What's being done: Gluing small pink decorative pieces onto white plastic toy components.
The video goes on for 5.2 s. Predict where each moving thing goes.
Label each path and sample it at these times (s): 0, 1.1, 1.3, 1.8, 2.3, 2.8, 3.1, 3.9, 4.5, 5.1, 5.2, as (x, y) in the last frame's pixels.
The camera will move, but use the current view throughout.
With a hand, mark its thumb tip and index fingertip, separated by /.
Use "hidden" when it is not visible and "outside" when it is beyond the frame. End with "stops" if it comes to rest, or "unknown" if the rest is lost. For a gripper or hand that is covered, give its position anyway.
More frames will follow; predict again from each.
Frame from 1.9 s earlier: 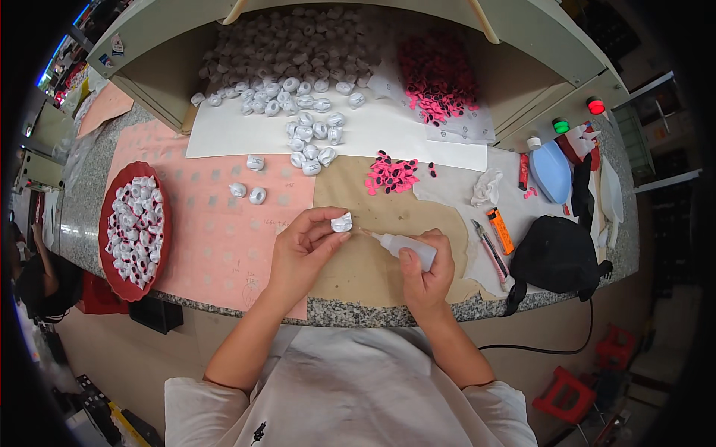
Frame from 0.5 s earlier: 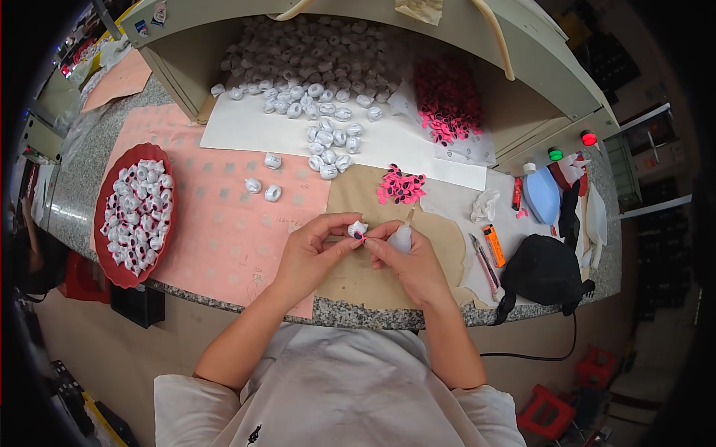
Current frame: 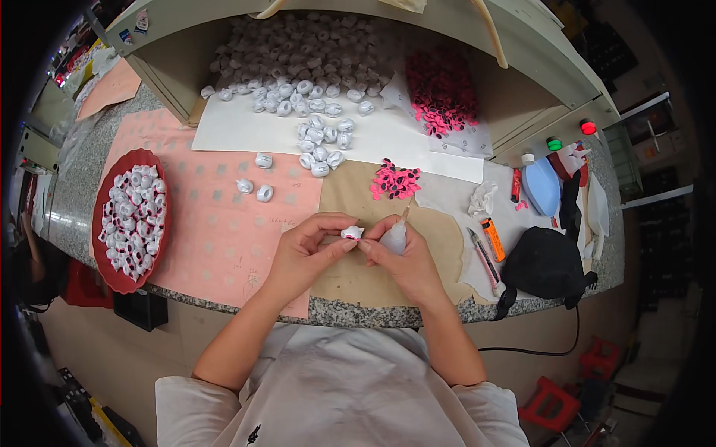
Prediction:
translucent glue bottle: (395, 237) (401, 247) (378, 253) (353, 290) (362, 276) (367, 248) (386, 238) (437, 243) (446, 262) (427, 253) (425, 249)
white plastic toy component: (352, 232) (364, 243) (340, 248) (309, 286) (316, 274) hidden hidden hidden hidden hidden hidden
white plastic toy component: (264, 193) (264, 193) (264, 193) (264, 193) (264, 193) (264, 193) (264, 193) (343, 229) (343, 232) (335, 226) (337, 226)
left hand: (349, 244)/(352, 222) (352, 245)/(358, 229) (331, 257)/(339, 237) (286, 307)/(301, 289) (292, 290)/(304, 270) (131, 216)/(117, 196) (247, 190)/(252, 165) (349, 237)/(345, 201) (355, 254)/(348, 215) (328, 248)/(324, 212) (325, 248)/(322, 214)
right hand: (363, 243)/(368, 236) (365, 251)/(370, 233) (344, 264)/(350, 240) (312, 298)/(314, 283) (321, 280)/(321, 258) (345, 241)/(349, 227) (359, 245)/(373, 226) (436, 244)/(439, 235) (442, 262)/(448, 253) (430, 249)/(426, 247) (429, 248)/(424, 247)

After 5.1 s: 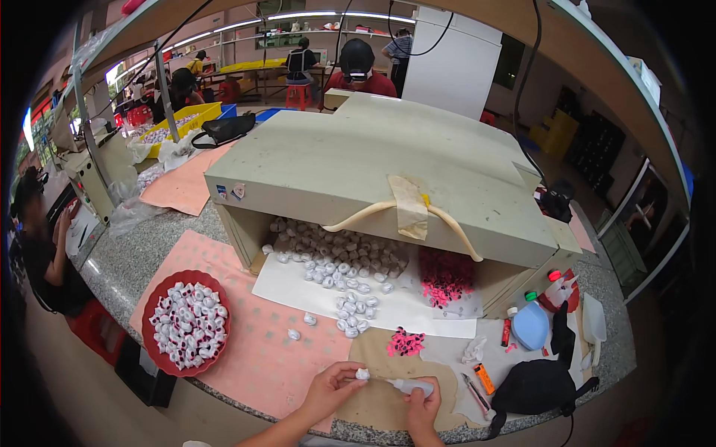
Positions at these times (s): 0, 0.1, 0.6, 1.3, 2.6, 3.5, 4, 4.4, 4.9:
translucent glue bottle: (414, 388) (413, 386) (401, 384) (409, 373) (412, 387) (403, 391) (405, 391) stops
left hand: (363, 384)/(362, 366) (361, 384)/(361, 367) (346, 381)/(348, 366) (350, 368)/(352, 353) (363, 380)/(362, 366) (369, 383)/(367, 370) unknown
right hand: (416, 386)/(414, 385) (415, 386)/(413, 385) (400, 384)/(397, 383) (400, 374)/(402, 375) (414, 387)/(413, 385) (399, 392)/(406, 385) stops

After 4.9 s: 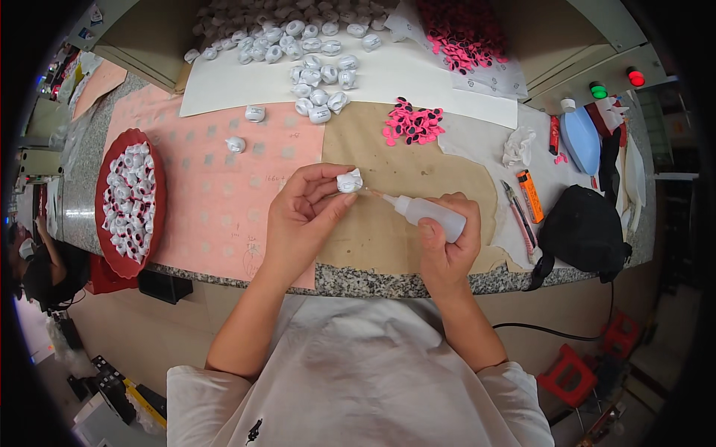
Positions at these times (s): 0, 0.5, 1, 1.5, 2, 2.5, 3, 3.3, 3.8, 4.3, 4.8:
translucent glue bottle: (431, 217) (432, 216) (431, 214) (425, 156) (417, 184) (382, 200) (381, 194) (384, 193) (393, 190) (392, 188) (412, 250)
white plastic toy component: (349, 181) (352, 182) (348, 179) (331, 192) (318, 194) (326, 201) (334, 199) (340, 193) (345, 194) (341, 193) (90, 209)
small pink and black decorative piece: hidden hidden hidden hidden (372, 177) (334, 207) (338, 208) (347, 203) hidden hidden hidden
left hand: (350, 198)/(343, 170) (352, 200)/(344, 170) (347, 198)/(338, 172) (332, 208)/(325, 181) (316, 210)/(316, 175) (323, 221)/(328, 183) (327, 215)/(333, 182) (329, 205)/(336, 182) (335, 203)/(343, 181) (326, 200)/(337, 182) (108, 221)/(85, 199)
right hand: (417, 219)/(434, 206) (421, 219)/(437, 207) (418, 218)/(436, 206) (409, 154)/(424, 148) (378, 190)/(383, 183) (344, 217)/(349, 207) (346, 214)/(356, 193) (343, 211)/(350, 184) (350, 210)/(357, 189) (344, 211)/(351, 189) (359, 245)/(361, 220)

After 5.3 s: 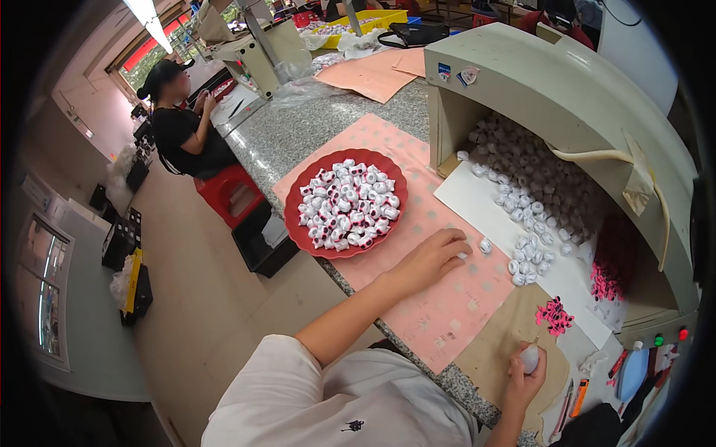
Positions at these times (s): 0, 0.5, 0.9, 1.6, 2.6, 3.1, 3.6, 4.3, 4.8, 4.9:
translucent glue bottle: (529, 358) (540, 344) (545, 344) (539, 343) (544, 344) (545, 344) (555, 340) (544, 313) (545, 312) (552, 321)
white plastic toy component: (462, 255) (487, 310) (492, 313) stops
left hand: (458, 261)/(469, 249) (508, 315)/(518, 300) (514, 319)/(521, 307) (514, 321)/(523, 307) (517, 320)/(524, 307) (516, 321)/(523, 307) (517, 320)/(524, 306) (507, 316)/(516, 299) stops
right hand: (515, 358)/(526, 349) (538, 344)/(544, 341) (541, 343)/(548, 339) (536, 342)/(543, 338) (541, 343)/(548, 340) (542, 343)/(548, 340) (550, 339)/(556, 339) (539, 314)/(548, 307) (538, 315)/(546, 310) (539, 319)/(544, 318)

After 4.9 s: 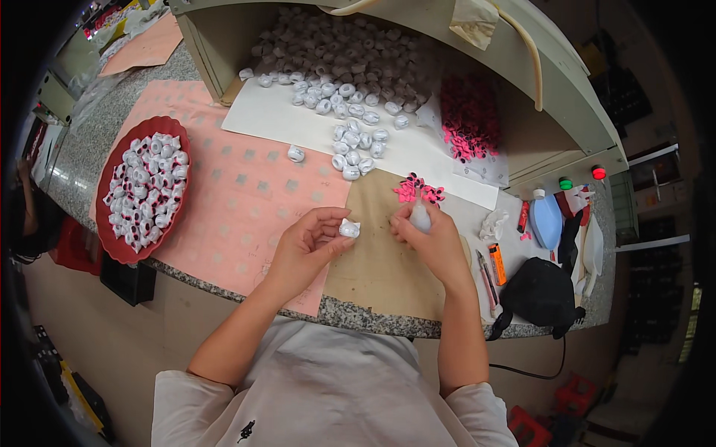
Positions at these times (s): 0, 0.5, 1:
translucent glue bottle: (420, 216) (395, 237) (399, 239)
white plastic toy component: (349, 228) (353, 233) (364, 235)
left hand: (347, 240)/(349, 213) (350, 246)/(357, 219) (357, 243)/(365, 225)
right hand: (399, 221)/(405, 215) (367, 243)/(368, 239) (371, 244)/(376, 235)

